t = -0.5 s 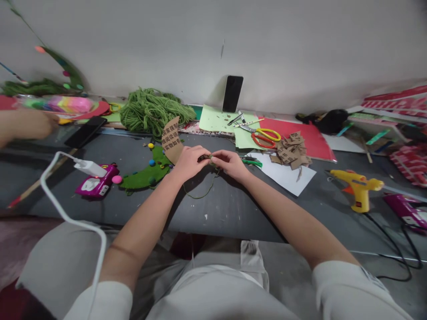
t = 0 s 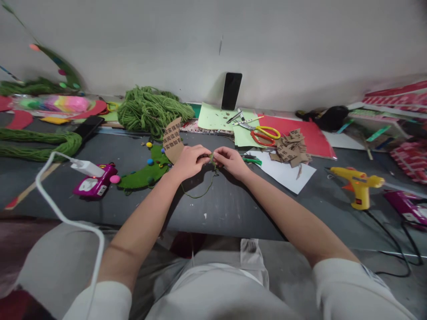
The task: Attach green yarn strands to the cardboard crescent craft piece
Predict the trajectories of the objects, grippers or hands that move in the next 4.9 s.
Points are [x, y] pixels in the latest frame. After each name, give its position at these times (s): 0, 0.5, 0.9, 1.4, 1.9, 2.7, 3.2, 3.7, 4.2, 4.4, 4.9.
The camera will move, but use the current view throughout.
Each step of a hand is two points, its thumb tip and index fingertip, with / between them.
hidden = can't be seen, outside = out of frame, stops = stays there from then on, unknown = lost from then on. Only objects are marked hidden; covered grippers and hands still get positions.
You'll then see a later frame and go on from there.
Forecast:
left hand: [208, 159]/[212, 158] [207, 158]/[211, 157] [207, 154]/[209, 154] [206, 153]/[208, 152] [207, 157]/[210, 155] [208, 154]/[215, 152] [207, 153]/[215, 152] [203, 154]/[215, 153] [205, 154]/[215, 151] [206, 154]/[213, 149] [207, 153]/[210, 155]
right hand: [213, 154]/[214, 157] [219, 146]/[215, 152] [212, 156]/[212, 155] [214, 155]/[213, 152] [210, 157]/[209, 153] [210, 159]/[212, 160] [211, 163]/[213, 161] [216, 159]/[212, 161] [217, 158]/[214, 159] [215, 162]/[213, 161] [215, 161]/[213, 161]

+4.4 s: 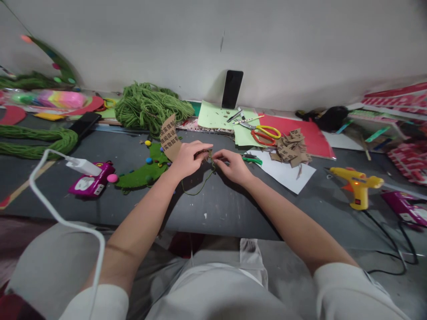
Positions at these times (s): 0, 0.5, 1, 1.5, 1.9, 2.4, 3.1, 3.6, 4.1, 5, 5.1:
cardboard crescent: [173, 149] [171, 148] [171, 148] [171, 149] [171, 149] [171, 149] [182, 151] [186, 149] [190, 148] stops
green yarn strand: [205, 182] [206, 181] [206, 181] [206, 182] [208, 182] [207, 183] [208, 180] [219, 160] [222, 164] [217, 161] [217, 161]
left hand: [206, 153]/[214, 148] [207, 152]/[210, 154] [207, 151]/[211, 151] [207, 152]/[211, 152] [208, 152]/[210, 152] [208, 152]/[210, 153] [215, 161]/[216, 161] [218, 165]/[214, 166] [223, 166]/[210, 175] [214, 167]/[216, 166] [216, 167]/[217, 166]
right hand: [215, 161]/[213, 161] [215, 160]/[213, 160] [213, 159]/[214, 161] [213, 159]/[215, 160] [212, 163]/[213, 159] [211, 167]/[212, 160] [220, 161]/[220, 147] [221, 162]/[221, 143] [223, 167]/[218, 146] [220, 163]/[218, 141] [219, 163]/[218, 140]

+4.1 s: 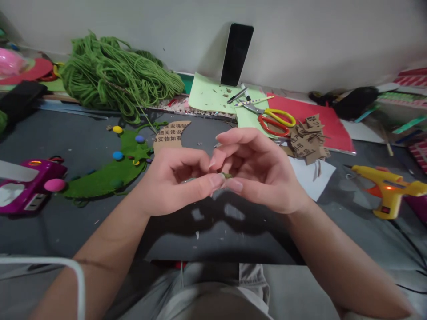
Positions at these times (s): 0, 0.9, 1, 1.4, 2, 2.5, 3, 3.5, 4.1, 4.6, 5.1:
green yarn strand: [226, 176] [216, 167] [216, 166] [218, 165] [219, 167] [221, 165] [220, 166] [222, 166] stops
left hand: [228, 178]/[205, 192] [211, 175]/[214, 173] [213, 175]/[216, 173] [216, 177]/[219, 173] [217, 179]/[220, 176] [223, 178]/[220, 179] [220, 181]/[221, 181] stops
right hand: [229, 185]/[220, 143] [221, 172]/[219, 132] [221, 172]/[219, 130] [225, 173]/[221, 132] [222, 173]/[217, 135] [227, 171]/[216, 137] [224, 175]/[214, 142] [227, 176]/[212, 146] [231, 174]/[214, 146] [227, 176]/[213, 149] [230, 173]/[214, 148]

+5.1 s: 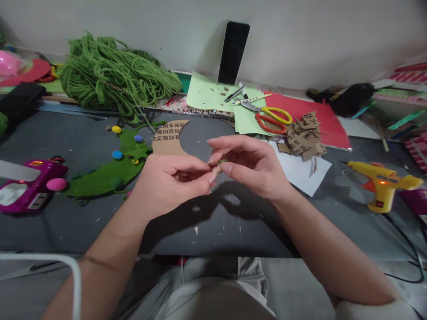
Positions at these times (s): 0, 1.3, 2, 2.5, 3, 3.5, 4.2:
green yarn strand: [220, 164] [211, 174] [214, 158] stops
left hand: [216, 176]/[216, 179] [206, 174]/[204, 178] [211, 162]/[215, 169] [214, 166]/[215, 171] [208, 165]/[210, 173] [213, 167]/[212, 173] [208, 164]/[213, 172]
right hand: [225, 169]/[209, 146] [217, 172]/[206, 151] [215, 165]/[219, 137] [216, 167]/[219, 135] [215, 169]/[216, 136] [216, 169]/[218, 136] [217, 170]/[218, 139]

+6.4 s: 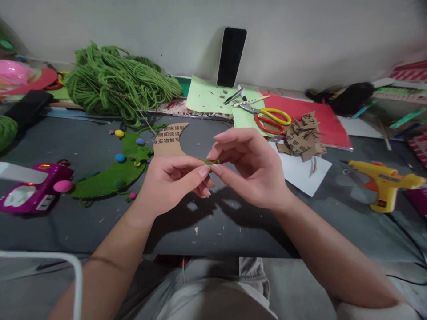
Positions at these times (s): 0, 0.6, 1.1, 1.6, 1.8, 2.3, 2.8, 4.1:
green yarn strand: [211, 163] [213, 162] [211, 165] [212, 163] [213, 163] [213, 164] [210, 172] [205, 172]
left hand: [211, 168]/[213, 173] [210, 170]/[214, 172] [210, 168]/[212, 176] [210, 169]/[213, 175] [210, 170]/[215, 174] [212, 169]/[214, 177] [209, 175]/[212, 178] [202, 168]/[202, 173]
right hand: [215, 174]/[217, 143] [215, 173]/[220, 141] [216, 175]/[216, 145] [216, 174]/[216, 142] [218, 170]/[219, 140] [215, 172]/[216, 142] [214, 173]/[205, 148] [209, 170]/[210, 146]

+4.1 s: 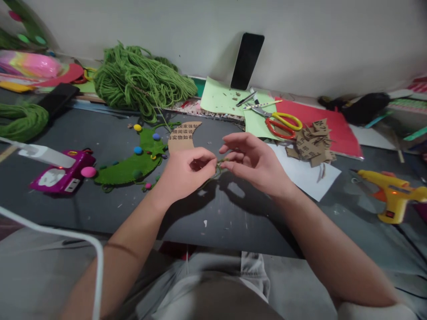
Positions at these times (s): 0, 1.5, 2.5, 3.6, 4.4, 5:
green yarn strand: [220, 168] [229, 169] [231, 172] [232, 170] [224, 169] [222, 172]
left hand: [217, 164]/[216, 169] [228, 174]/[223, 179] [232, 175]/[224, 179] [232, 174]/[225, 178] [218, 169]/[220, 170] [219, 175]/[219, 180]
right hand: [225, 165]/[226, 144] [236, 170]/[234, 145] [236, 169]/[234, 146] [236, 169]/[233, 148] [227, 173]/[228, 147] [228, 179]/[220, 155]

